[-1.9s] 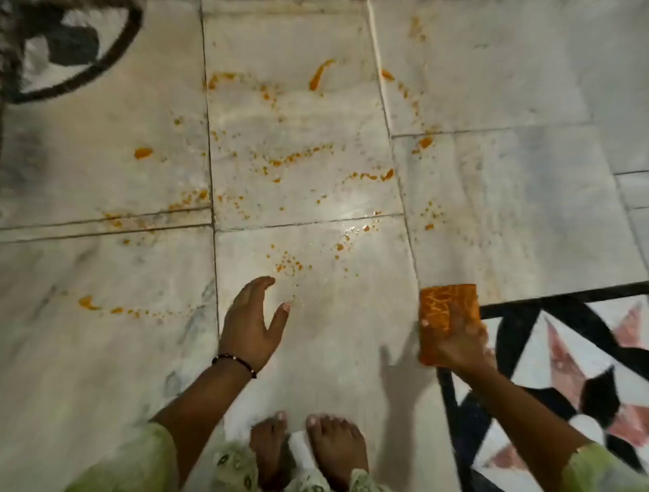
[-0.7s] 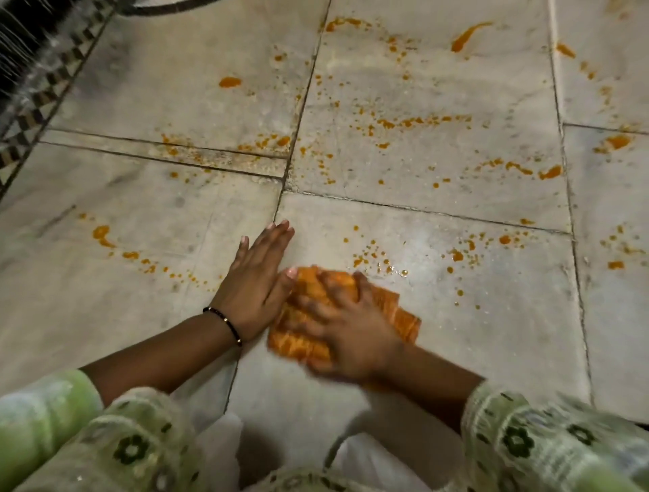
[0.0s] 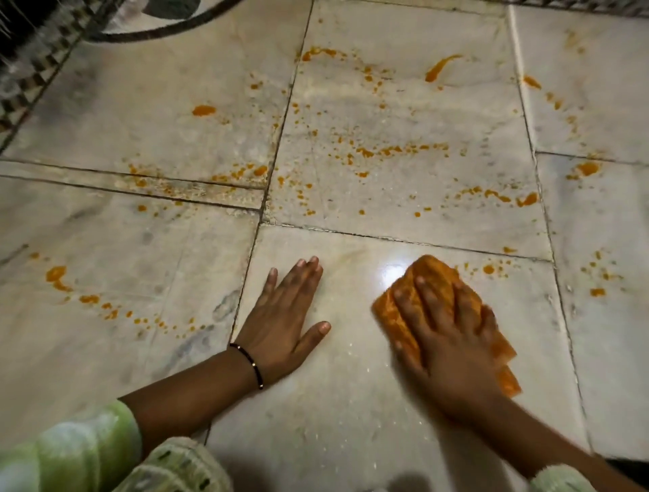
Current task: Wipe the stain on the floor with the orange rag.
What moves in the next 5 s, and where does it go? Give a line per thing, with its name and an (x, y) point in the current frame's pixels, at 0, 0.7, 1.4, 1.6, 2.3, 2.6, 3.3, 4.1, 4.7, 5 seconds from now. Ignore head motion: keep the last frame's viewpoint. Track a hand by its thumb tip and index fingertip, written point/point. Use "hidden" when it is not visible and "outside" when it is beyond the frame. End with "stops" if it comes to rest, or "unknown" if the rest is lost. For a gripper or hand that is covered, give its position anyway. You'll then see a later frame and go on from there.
orange rag: (446, 327) (441, 301) (455, 305) (438, 320) (532, 321) (524, 292) (567, 286) (594, 290) (522, 266) (498, 237)
left hand: (329, 317)/(319, 267) (385, 317)/(367, 249) (348, 330)/(325, 255) (400, 314)/(380, 238) (412, 335)/(406, 266) (410, 335)/(405, 267) (410, 332)/(404, 264) (410, 334)/(403, 265) (412, 333)/(403, 265) (411, 321)/(404, 259)
right hand: (394, 337)/(398, 287) (392, 302)/(394, 254) (406, 302)/(414, 259) (386, 325)/(385, 284) (483, 305)/(504, 264) (482, 277)/(494, 238) (525, 256)/(550, 231) (555, 251)/(582, 230) (476, 242)/(493, 211) (462, 220)/(470, 190)

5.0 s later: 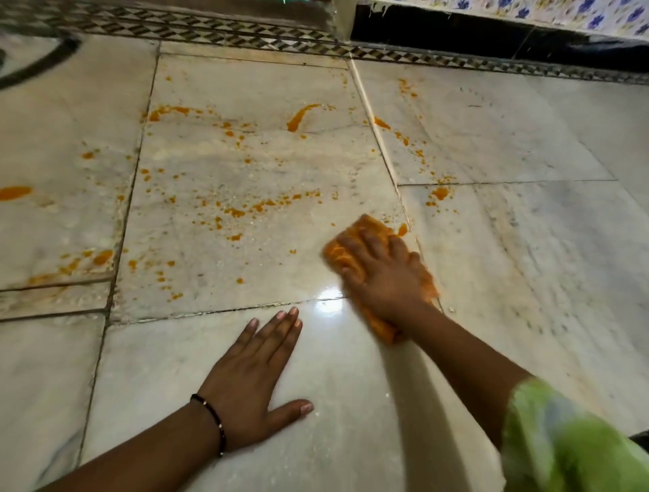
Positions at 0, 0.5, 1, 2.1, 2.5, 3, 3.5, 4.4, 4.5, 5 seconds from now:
orange rag: (379, 276) (369, 272) (344, 335) outside outside outside outside outside outside outside
left hand: (310, 398)/(295, 322) (288, 367)/(270, 302) (235, 372)/(217, 294) outside outside outside outside outside outside outside
right hand: (343, 267)/(345, 234) (334, 261)/(338, 227) (297, 328)/(305, 280) outside outside outside outside outside outside outside

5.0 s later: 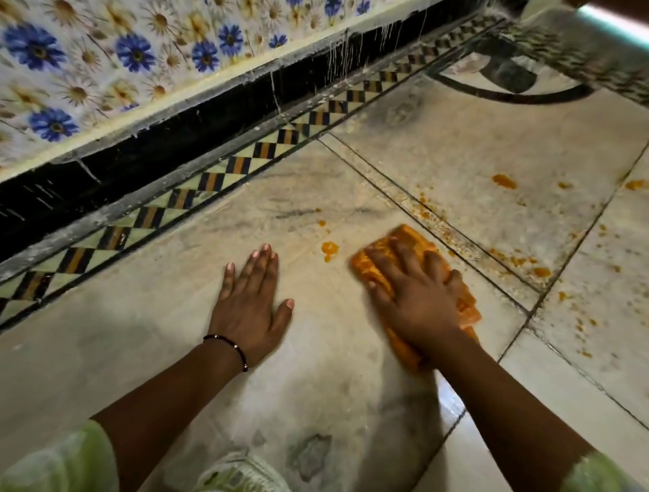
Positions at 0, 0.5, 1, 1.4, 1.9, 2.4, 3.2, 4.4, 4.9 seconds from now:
orange rag: (414, 292) (392, 265) (384, 258) (400, 230) (471, 295) (562, 331) (591, 387) outside outside
left hand: (289, 298)/(272, 252) (291, 277)/(274, 233) (292, 279)/(274, 234) (292, 280)/(274, 234) (292, 278)/(275, 238) (403, 289)/(397, 248) (474, 314)/(444, 266) (611, 399)/(592, 334) outside/(648, 368)
right hand: (368, 278)/(372, 240) (349, 259)/(349, 223) (338, 250)/(342, 217) (361, 230)/(358, 197) (429, 302)/(419, 257) (509, 321)/(505, 275) (538, 383)/(524, 330) outside outside

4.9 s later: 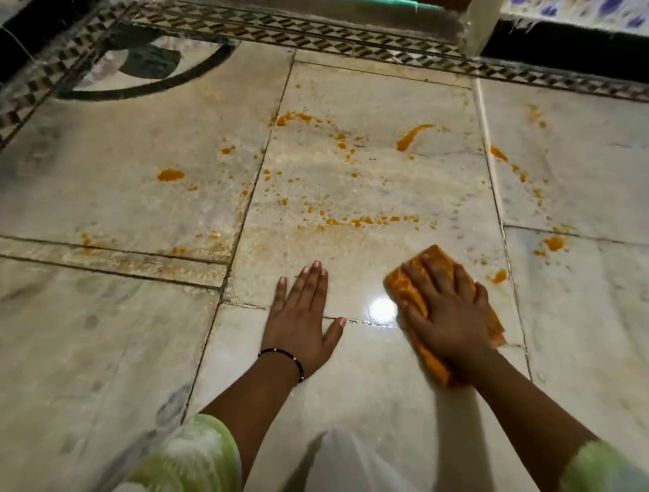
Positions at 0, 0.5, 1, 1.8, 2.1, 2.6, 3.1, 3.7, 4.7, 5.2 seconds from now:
orange rag: (443, 312) (483, 360) (484, 350) (474, 297) (518, 323) (511, 345) (443, 317) (453, 296) (409, 268) (438, 264)
left hand: (341, 314)/(322, 270) (342, 315)/(321, 270) (350, 318)/(334, 270) (399, 310)/(387, 266) (399, 309)/(387, 265) (400, 307)/(385, 266) (362, 306)/(342, 266) (363, 312)/(342, 270) stops
right hand: (406, 301)/(410, 261) (448, 346)/(444, 305) (444, 342)/(440, 300) (433, 279)/(440, 245) (481, 303)/(488, 268) (463, 332)/(462, 296) (397, 325)/(388, 286) (413, 302)/(400, 266) (366, 267)/(361, 232) (395, 253)/(396, 221)

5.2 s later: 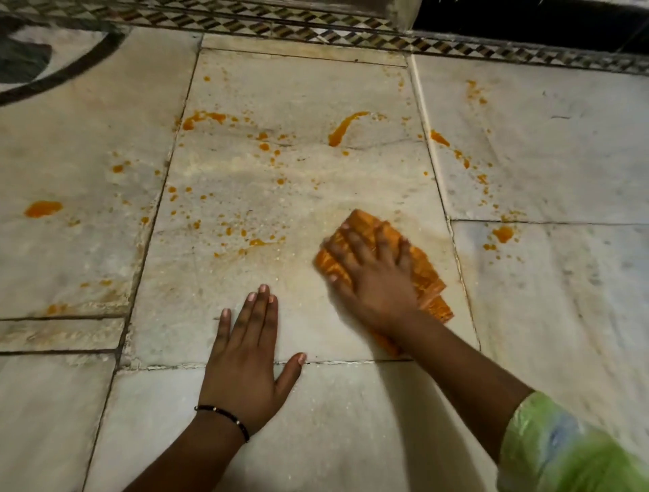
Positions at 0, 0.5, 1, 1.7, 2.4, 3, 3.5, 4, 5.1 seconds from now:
orange rag: (381, 278) (406, 256) (406, 306) (366, 291) (265, 240) (243, 249) (295, 253) (310, 340) (201, 266)
left hand: (300, 349)/(270, 299) (300, 348)/(272, 298) (90, 372)/(98, 306) (188, 385)/(183, 316) (187, 383)/(181, 313) (188, 381)/(161, 304) (188, 380)/(161, 305) (99, 406)/(64, 338) outside
right hand: (331, 272)/(331, 232) (355, 250)/(355, 215) (366, 323)/(351, 266) (320, 261)/(341, 225) (212, 228)/(224, 194) (189, 247)/(194, 213) (243, 239)/(255, 207) (255, 308)/(277, 279) (133, 264)/(153, 226)

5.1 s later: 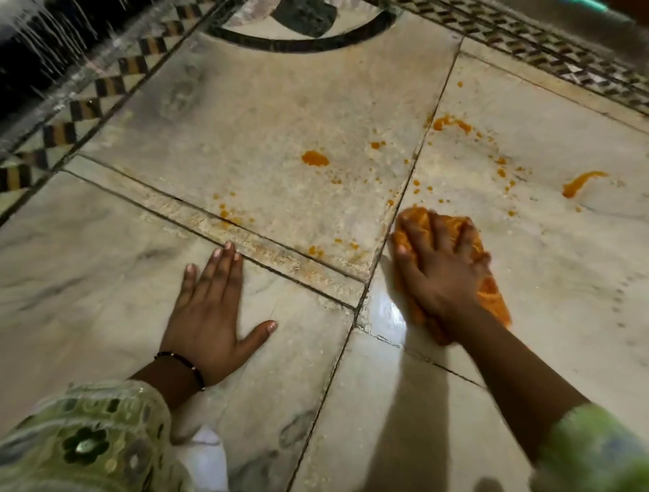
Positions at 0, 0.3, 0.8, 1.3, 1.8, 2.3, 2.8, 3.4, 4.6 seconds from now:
orange rag: (450, 272) (392, 322) (364, 320) (344, 327) (380, 303) (385, 333) (350, 234) (313, 249) (350, 263)
left hand: (274, 315)/(236, 255) (272, 316)/(230, 255) (272, 315)/(223, 253) (274, 321)/(224, 254) (275, 323)/(224, 255) (266, 329)/(219, 246) (183, 279)/(136, 216) (189, 283)/(135, 221) (299, 268)/(271, 192)
right hand: (396, 245)/(405, 214) (343, 332)/(336, 285) (315, 337)/(305, 292) (290, 343)/(284, 297) (329, 302)/(325, 260) (332, 333)/(320, 292) (303, 236)/(296, 201) (262, 255)/(253, 215) (298, 253)/(291, 213)

